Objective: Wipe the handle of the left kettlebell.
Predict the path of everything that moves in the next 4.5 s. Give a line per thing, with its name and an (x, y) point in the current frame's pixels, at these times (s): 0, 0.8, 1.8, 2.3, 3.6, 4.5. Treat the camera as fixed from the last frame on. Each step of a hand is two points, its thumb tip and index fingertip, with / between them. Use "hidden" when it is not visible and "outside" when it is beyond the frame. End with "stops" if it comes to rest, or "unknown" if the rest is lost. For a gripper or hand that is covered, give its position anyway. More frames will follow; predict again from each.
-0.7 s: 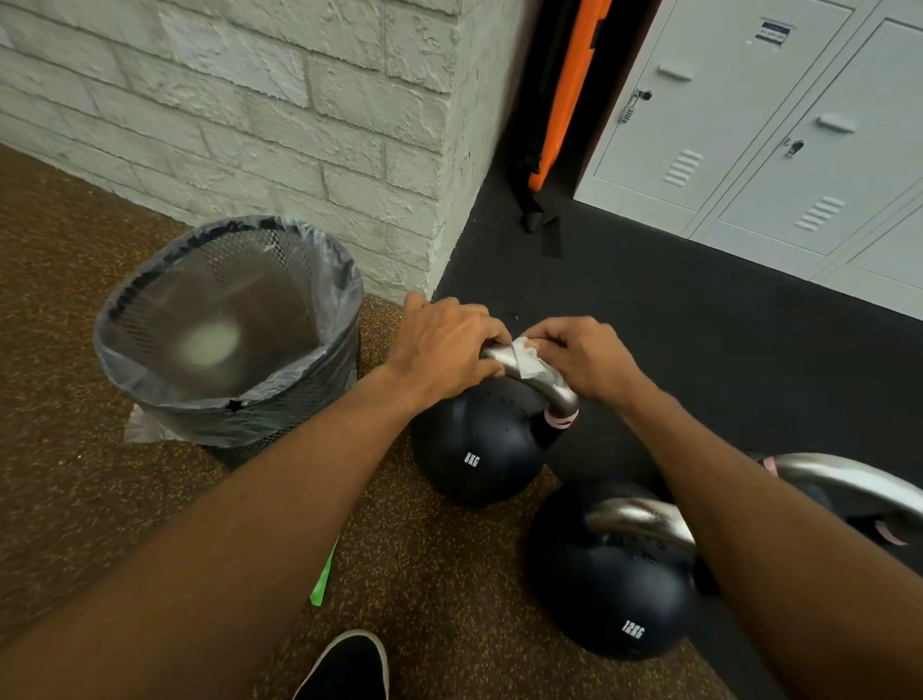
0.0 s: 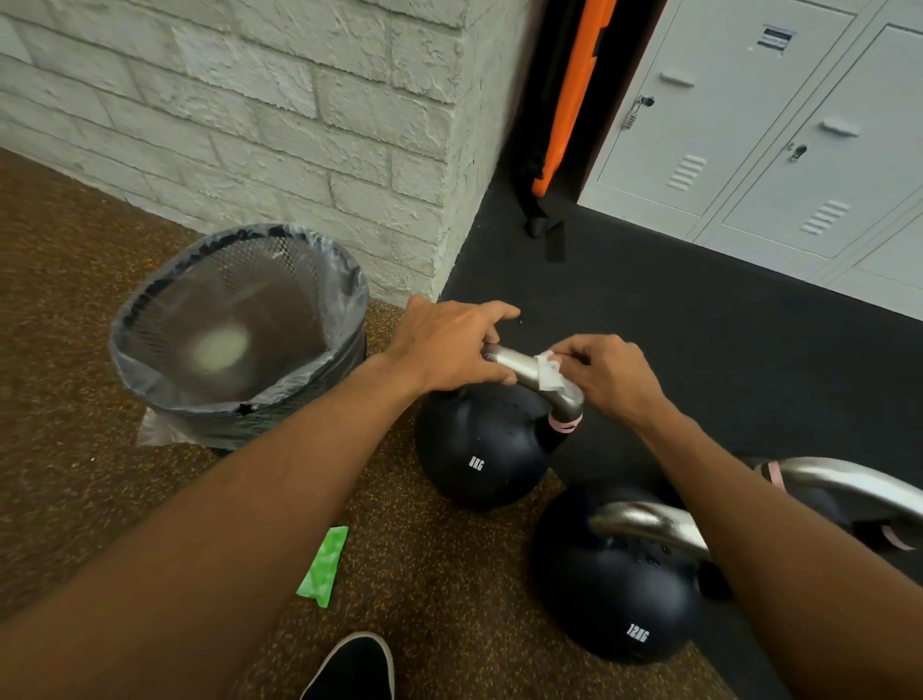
white wet wipe: (548, 372) (537, 369) (543, 340) (444, 309) (464, 347) (463, 361)
left hand: (518, 376)/(515, 303) (551, 402)/(554, 337) (542, 338)/(540, 332) (433, 302)/(423, 303) (454, 332)/(470, 335) (461, 359)/(473, 338)
right hand: (554, 357)/(545, 361) (609, 376)/(618, 360) (556, 399)/(565, 380) stops

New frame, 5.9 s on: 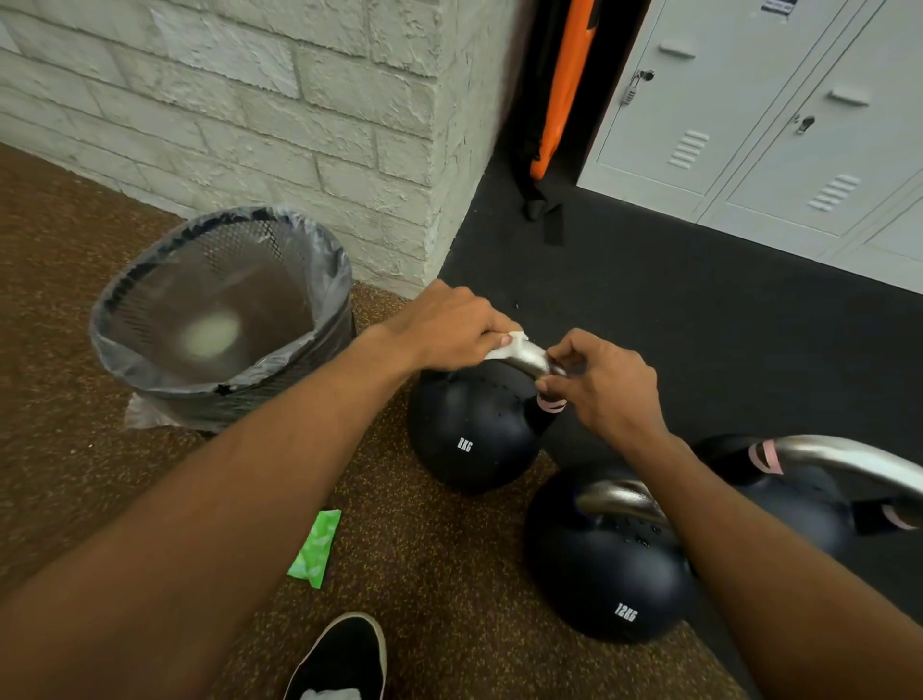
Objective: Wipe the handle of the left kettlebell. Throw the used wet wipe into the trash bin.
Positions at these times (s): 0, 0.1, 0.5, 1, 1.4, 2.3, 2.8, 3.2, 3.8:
white wet wipe: (506, 346) (508, 346) (469, 325) (470, 325) (500, 333) (505, 333) (515, 355) (524, 342) (484, 267)
left hand: (511, 328)/(529, 326) (506, 336)/(520, 326) (463, 347)/(468, 327) (459, 344)/(467, 328) (491, 352)/(502, 339) (494, 353)/(503, 336) (522, 345)/(535, 336) (517, 335)/(532, 327) (465, 200)/(492, 232)
right hand: (540, 379)/(551, 363) (540, 378)/(549, 362) (540, 377)/(551, 360) (538, 377)/(551, 361) (539, 377)/(552, 361) (541, 379)/(551, 361) (536, 385)/(550, 359) (537, 382)/(550, 359) (523, 280)/(521, 270)

